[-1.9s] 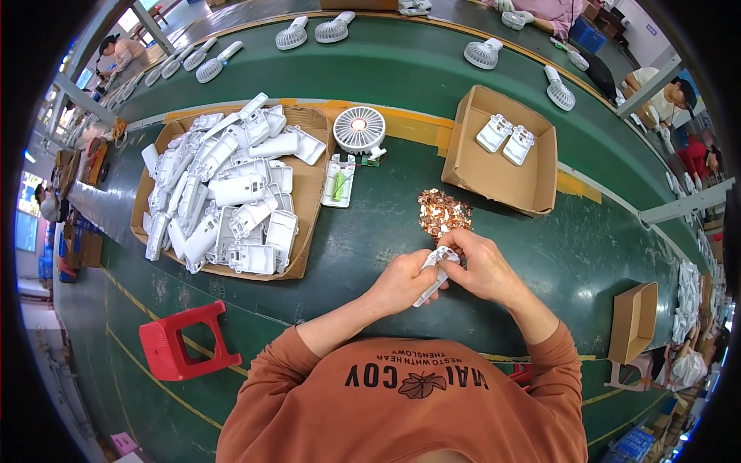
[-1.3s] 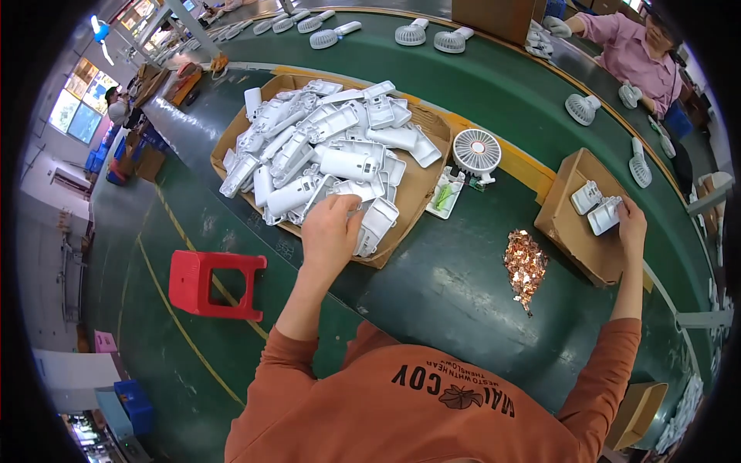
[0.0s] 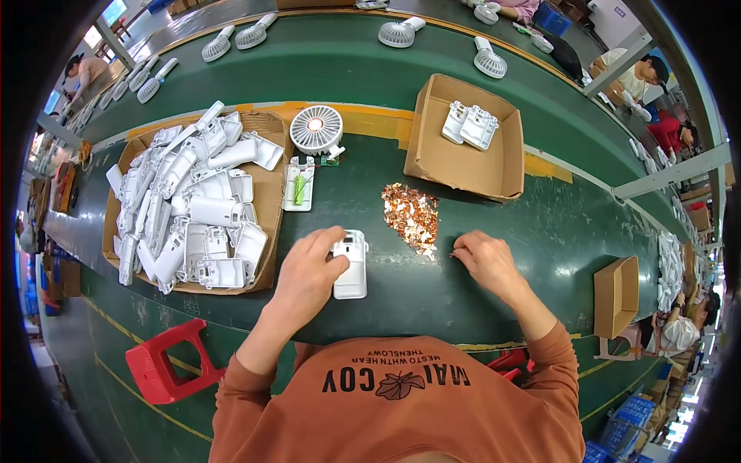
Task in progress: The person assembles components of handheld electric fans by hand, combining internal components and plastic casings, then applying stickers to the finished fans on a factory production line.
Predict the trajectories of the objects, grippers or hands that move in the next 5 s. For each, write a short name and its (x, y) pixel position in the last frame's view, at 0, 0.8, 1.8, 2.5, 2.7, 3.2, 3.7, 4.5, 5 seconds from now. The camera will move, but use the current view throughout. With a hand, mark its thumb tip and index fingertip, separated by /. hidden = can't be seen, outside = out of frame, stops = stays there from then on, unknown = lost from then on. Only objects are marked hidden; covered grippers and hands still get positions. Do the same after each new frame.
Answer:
white plastic fan handle casing: (350, 264) (401, 256) (409, 276) (404, 276) (403, 277) (401, 270) (457, 117) stops
white plastic fan handle casing: (250, 247) (250, 247) (250, 247) (250, 247) (250, 247) (250, 247) (250, 247) (258, 209) (360, 238)
left hand: (333, 266)/(338, 263) (399, 272)/(410, 248) (416, 262)/(422, 268) (408, 266)/(416, 272) (409, 266)/(416, 272) (407, 261)/(411, 258) (244, 234)/(237, 221) (244, 218)/(234, 185) (353, 258)/(364, 235)
right hand: (458, 251)/(461, 248) (451, 253)/(455, 251) (424, 255)/(427, 242) (416, 256)/(420, 246) (415, 257)/(420, 247) (418, 240)/(418, 230) (469, 103)/(466, 97) (449, 240)/(449, 234) (460, 249)/(462, 245)

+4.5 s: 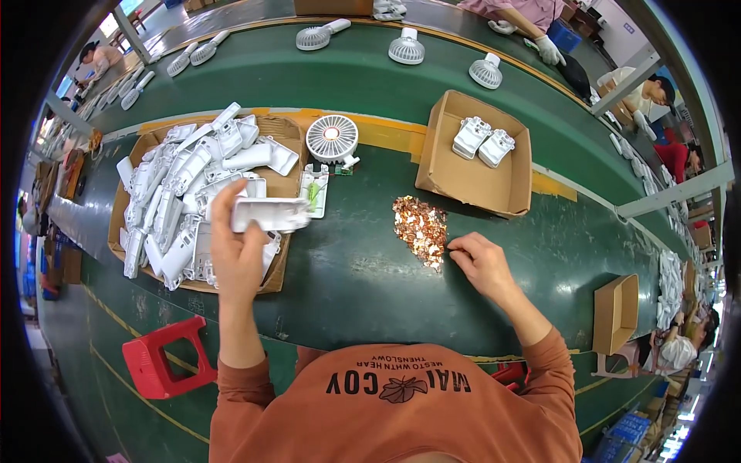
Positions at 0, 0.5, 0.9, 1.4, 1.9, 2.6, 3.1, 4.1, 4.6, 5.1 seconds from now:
white plastic fan handle casing: (270, 214) (369, 249) (373, 269) (419, 272) (417, 278) (416, 286) (413, 288) (457, 171) (473, 139) (473, 139)
left hand: (256, 223)/(247, 189) (362, 267)/(373, 246) (379, 278)/(393, 254) (423, 283)/(433, 264) (427, 286)/(434, 270) (416, 273)/(420, 280) (416, 277)/(420, 282) (399, 254)/(402, 238) (232, 212)/(238, 188) (230, 226)/(230, 206)
right hand: (454, 254)/(454, 248) (464, 263)/(467, 259) (461, 258)/(464, 255) (443, 261)/(447, 261) (429, 264)/(432, 259) (426, 267)/(429, 258) (423, 270)/(426, 262) (471, 154)/(468, 142) (502, 133)/(506, 118) (462, 246)/(461, 237)

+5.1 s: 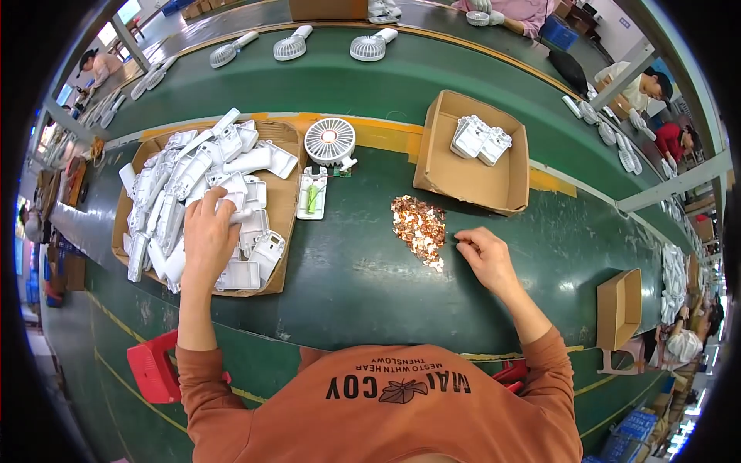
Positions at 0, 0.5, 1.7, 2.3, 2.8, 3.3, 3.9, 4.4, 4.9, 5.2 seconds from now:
white plastic fan handle casing: (232, 203) (238, 198) (379, 274) (418, 267) (414, 273) (415, 283) (416, 280) (458, 132) (444, 129) (444, 129)
white plastic fan handle casing: hidden hidden (265, 217) (265, 217) (265, 217) (265, 217) (265, 217) (266, 220) (267, 217) (262, 200)
left hand: (232, 230)/(232, 210) (248, 210)/(233, 199) (392, 280)/(395, 255) (426, 275)/(432, 256) (424, 274)/(432, 267) (416, 271)/(421, 280) (418, 273)/(422, 277) (287, 230)/(280, 209) (261, 225)/(266, 203) (253, 207)/(251, 196)
right hand: (462, 245)/(461, 236) (453, 236)/(455, 231) (462, 239)/(462, 234) (441, 251)/(446, 248) (427, 254)/(430, 242) (425, 267)/(427, 256) (425, 265)/(426, 251) (469, 113)/(467, 111) (457, 143)/(456, 133) (457, 233)/(456, 226)

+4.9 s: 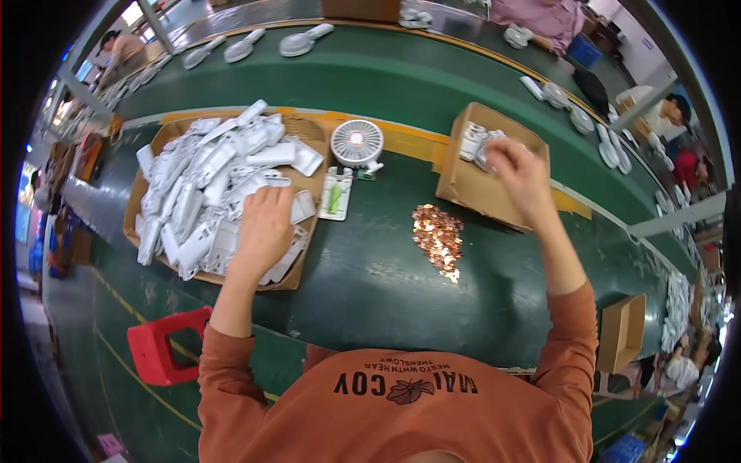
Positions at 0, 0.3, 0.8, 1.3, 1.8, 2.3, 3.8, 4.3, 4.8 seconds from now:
white plastic fan handle casing: (292, 210) (290, 192) (369, 272) (364, 255) (410, 257) (417, 251) (416, 276) (413, 277) (417, 263)
left hand: (285, 217)/(293, 196) (280, 199)/(279, 188) (373, 270)/(370, 237) (355, 255)/(353, 243) (414, 270)/(418, 243) (428, 272)/(420, 233) (415, 268)/(418, 270) (416, 273)/(419, 271) (414, 266)/(415, 260)
right hand: (489, 158)/(488, 148) (478, 246)/(478, 239) (480, 247)/(479, 243) (471, 250)/(471, 247) (452, 249)/(453, 247) (431, 237)/(436, 240) (425, 264)/(426, 253) (426, 266)/(427, 257) (428, 255)/(429, 243)

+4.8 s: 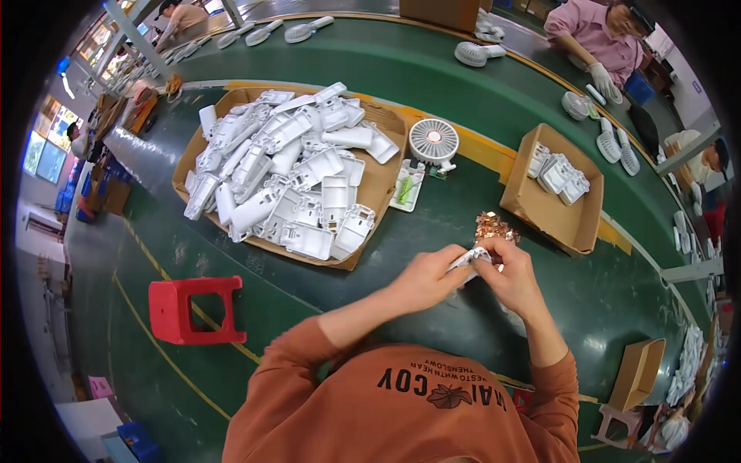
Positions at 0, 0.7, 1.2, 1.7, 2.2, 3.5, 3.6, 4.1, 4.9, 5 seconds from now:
white plastic fan handle casing: (468, 264) (537, 158) stops
white plastic fan handle casing: (335, 200) (368, 215) (392, 226) (445, 261) (465, 272) (475, 290) (473, 288) (473, 286) (578, 185) (574, 186)
left hand: (463, 266)/(464, 262) (319, 202)/(324, 198) (403, 223)/(409, 208) (455, 254)/(461, 251) (472, 274)/(478, 263) (479, 279)/(479, 286) (479, 280)/(479, 285) (477, 281)/(478, 285) (345, 210)/(342, 197) (349, 218)/(342, 207)
right hand: (478, 258)/(480, 247) (555, 150)/(557, 141) (513, 268)/(513, 261) (524, 263)/(526, 260) (517, 259)/(520, 257) (490, 274)/(494, 265) (489, 275)/(492, 265) (488, 277)/(492, 264) (588, 173)/(589, 164) (589, 171)/(595, 160)

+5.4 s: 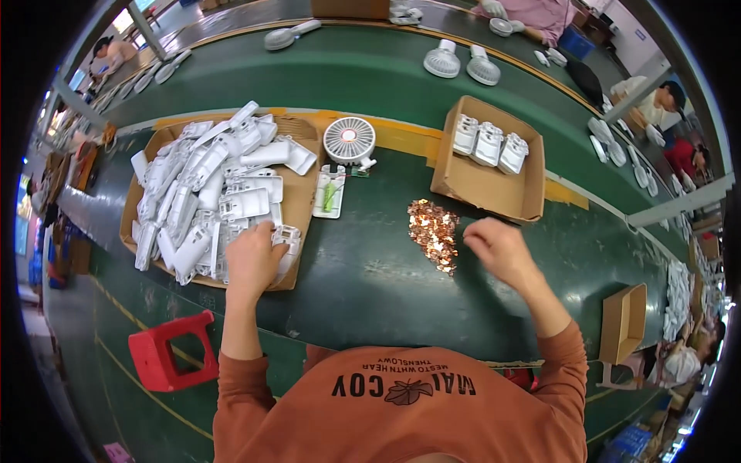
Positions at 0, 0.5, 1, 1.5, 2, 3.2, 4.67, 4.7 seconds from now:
white plastic fan handle casing: (284, 250) (316, 249) (380, 252) (422, 268) (438, 268) (426, 276) (495, 145) (495, 145)
left hand: (282, 246)/(270, 232) (308, 230)/(314, 216) (366, 234)/(393, 232) (429, 268)/(436, 256) (445, 280)/(450, 248) (428, 267)/(435, 270) (248, 207)/(257, 188) (250, 205)/(258, 187)
right hand: (470, 240)/(471, 234) (465, 250)/(469, 246) (486, 254)/(485, 250) (480, 253)/(482, 251) (445, 252)/(449, 253) (440, 261)/(440, 249) (469, 244)/(469, 238) (468, 247)/(469, 242)

